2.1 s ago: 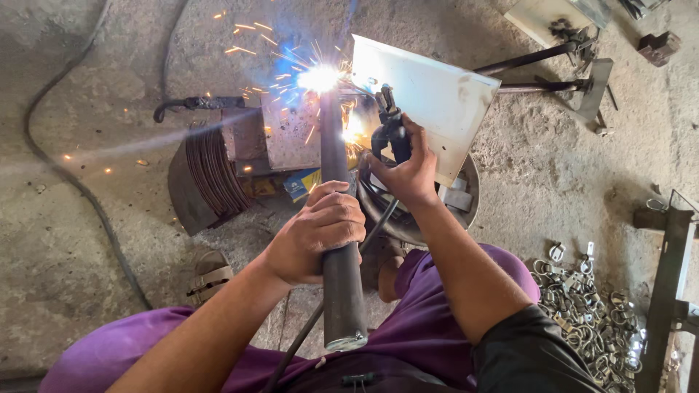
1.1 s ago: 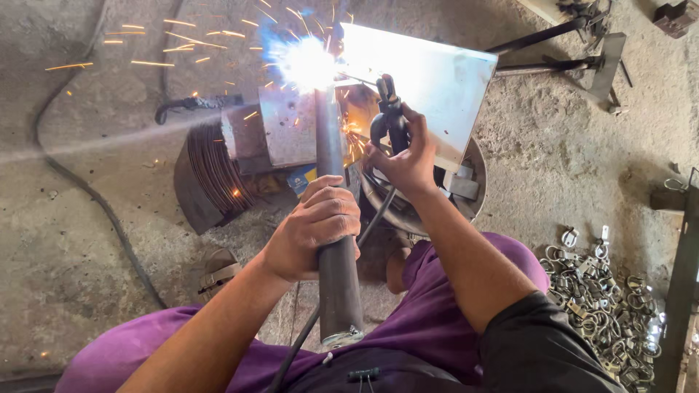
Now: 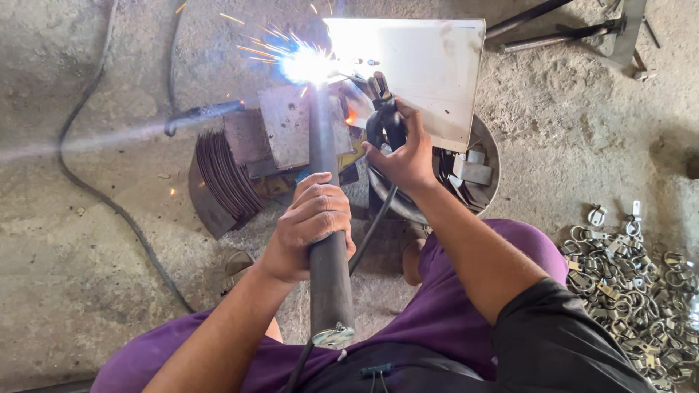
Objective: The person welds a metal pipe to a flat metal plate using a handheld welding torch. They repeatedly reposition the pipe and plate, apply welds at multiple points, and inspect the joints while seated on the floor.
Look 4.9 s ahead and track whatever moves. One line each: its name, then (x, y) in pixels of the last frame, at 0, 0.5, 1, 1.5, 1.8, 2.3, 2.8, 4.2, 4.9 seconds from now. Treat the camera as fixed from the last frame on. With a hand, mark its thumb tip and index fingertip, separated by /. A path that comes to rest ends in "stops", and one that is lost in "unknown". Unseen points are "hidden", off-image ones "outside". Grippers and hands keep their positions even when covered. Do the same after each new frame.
black electrode holder (welding torch): (386, 116) (387, 120) (390, 120) (390, 122) (389, 122) (396, 105) (380, 112) stops
dark metal pipe with flat plate: (322, 147) (321, 145) (320, 144) (319, 145) (318, 146) (313, 145) (309, 153) stops
left hand: (352, 240)/(345, 226) (357, 240)/(347, 226) (356, 238)/(349, 226) (354, 234)/(348, 227) (355, 236)/(346, 227) (344, 238)/(339, 239) (339, 260)/(330, 254) stops
right hand: (365, 146)/(398, 100) (365, 149)/(394, 110) (365, 146)/(392, 112) (365, 146)/(394, 112) (365, 148)/(393, 115) (375, 140)/(403, 96) (363, 148)/(387, 100) (361, 147)/(390, 93) (359, 148)/(384, 99)

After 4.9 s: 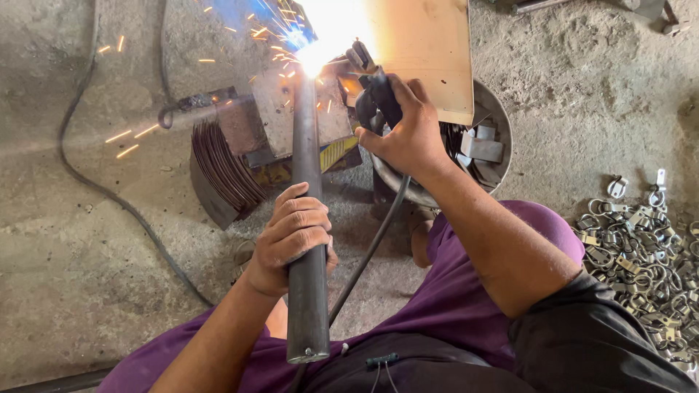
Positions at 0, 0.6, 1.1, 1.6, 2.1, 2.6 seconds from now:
black electrode holder (welding torch): (377, 90) (504, 54) outside (621, 80) (506, 101) (452, 42)
dark metal pipe with flat plate: (307, 140) (309, 94) outside (628, 0) stops
left hand: (338, 248)/(327, 241) (357, 135)/(344, 130) outside (354, 108)/(353, 77) (156, 244)/(146, 236) (233, 325)/(231, 331)
right hand: (360, 131)/(384, 76) (461, 91)/(505, 41) outside (602, 88)/(614, 67) (524, 69)/(512, 73) (449, 11)/(441, 22)

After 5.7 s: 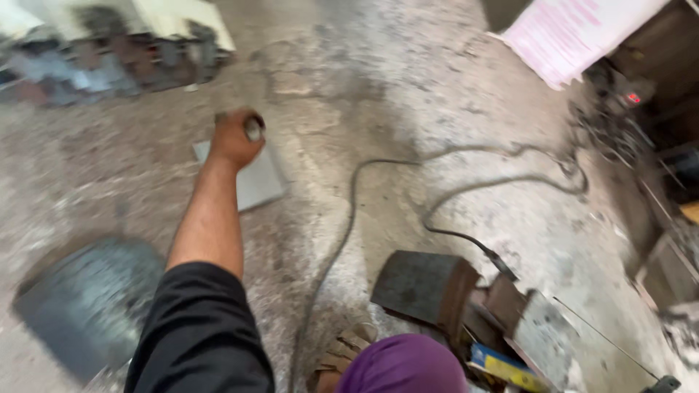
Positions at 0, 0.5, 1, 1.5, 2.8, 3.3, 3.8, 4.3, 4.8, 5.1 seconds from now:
black electrode holder (welding torch): (663, 385) outside outside outside (476, 325) (472, 326) stops
dark metal pipe with flat plate: (242, 153) (389, 153) outside outside (640, 381) stops
left hand: (262, 137)/(260, 125) (413, 96)/(415, 70) outside outside (446, 310)/(431, 299) (413, 354)/(409, 345) (423, 371)/(415, 361) outside/(411, 377) stops
right hand: (578, 371)/(581, 374) outside outside outside (458, 342)/(493, 323) (457, 340)/(487, 325) (453, 342)/(481, 324) (453, 344)/(486, 323) stops

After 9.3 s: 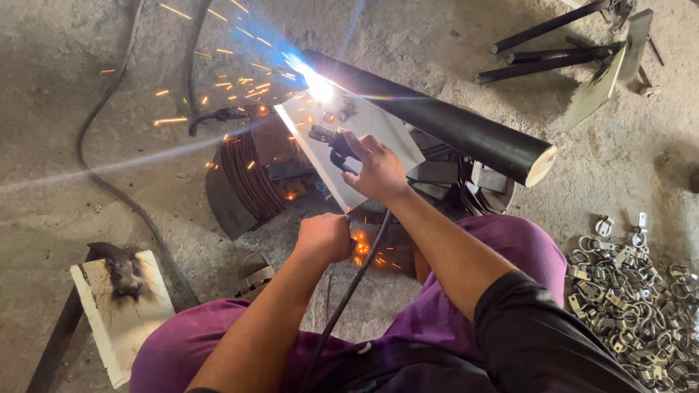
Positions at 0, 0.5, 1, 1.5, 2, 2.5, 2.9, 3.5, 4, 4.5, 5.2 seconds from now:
black electrode holder (welding torch): (337, 146) (337, 145) (334, 144) (319, 138) (388, 118) (340, 106) (341, 109) (333, 110) stops
dark metal pipe with flat plate: (382, 96) (382, 96) (382, 96) (361, 95) (318, 107) (315, 113) (290, 114) (281, 111) (276, 105) (274, 104) (271, 102)
left hand: (352, 243)/(340, 236) (354, 250)/(343, 242) (376, 233)/(350, 222) (462, 182)/(481, 113) (368, 169)/(374, 141) (352, 186)/(364, 144) (325, 162)/(318, 114) (322, 148)/(320, 104) (319, 141)/(310, 98) (318, 140)/(310, 97) (313, 140)/(301, 95)
right hand: (344, 176)/(344, 130) (344, 177)/(343, 131) (341, 174)/(341, 131) (340, 173)/(341, 141) (369, 125)/(379, 116) (319, 118)/(350, 100) (319, 121)/(340, 101) (310, 128)/(339, 104) (313, 128)/(331, 106) stops

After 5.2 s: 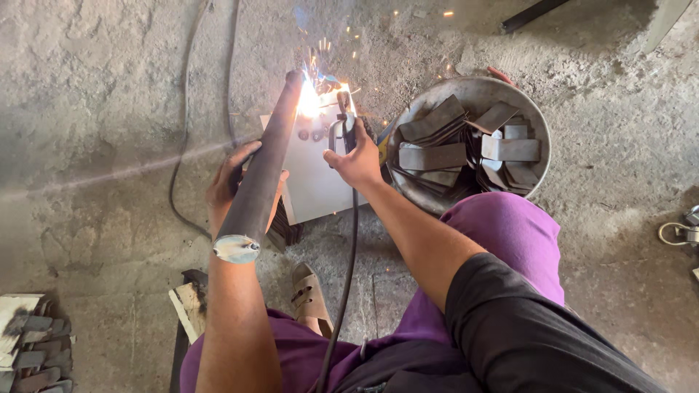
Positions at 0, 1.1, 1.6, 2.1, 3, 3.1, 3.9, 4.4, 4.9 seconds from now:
black electrode holder (welding torch): (345, 129) (341, 132) (339, 133) (336, 133) (435, 61) (404, 73) (338, 142) stops
dark metal pipe with flat plate: (274, 145) (273, 146) (272, 147) (271, 148) (248, 123) (235, 143) (241, 173) stops
left hand: (285, 175)/(256, 145) (283, 171)/(253, 144) (284, 174)/(254, 145) (282, 174)/(254, 146) (167, 66)/(122, 67) (153, 111)/(118, 115) (166, 207)/(153, 208) (162, 208)/(151, 209) (167, 207)/(156, 206)
right hand: (326, 153)/(351, 120) (323, 158)/(340, 124) (323, 162)/(338, 128) (324, 163)/(338, 130) (403, 87)/(439, 40) (375, 114)/(421, 48) (333, 178)/(343, 118) (329, 175)/(334, 119) (331, 171)/(340, 117)

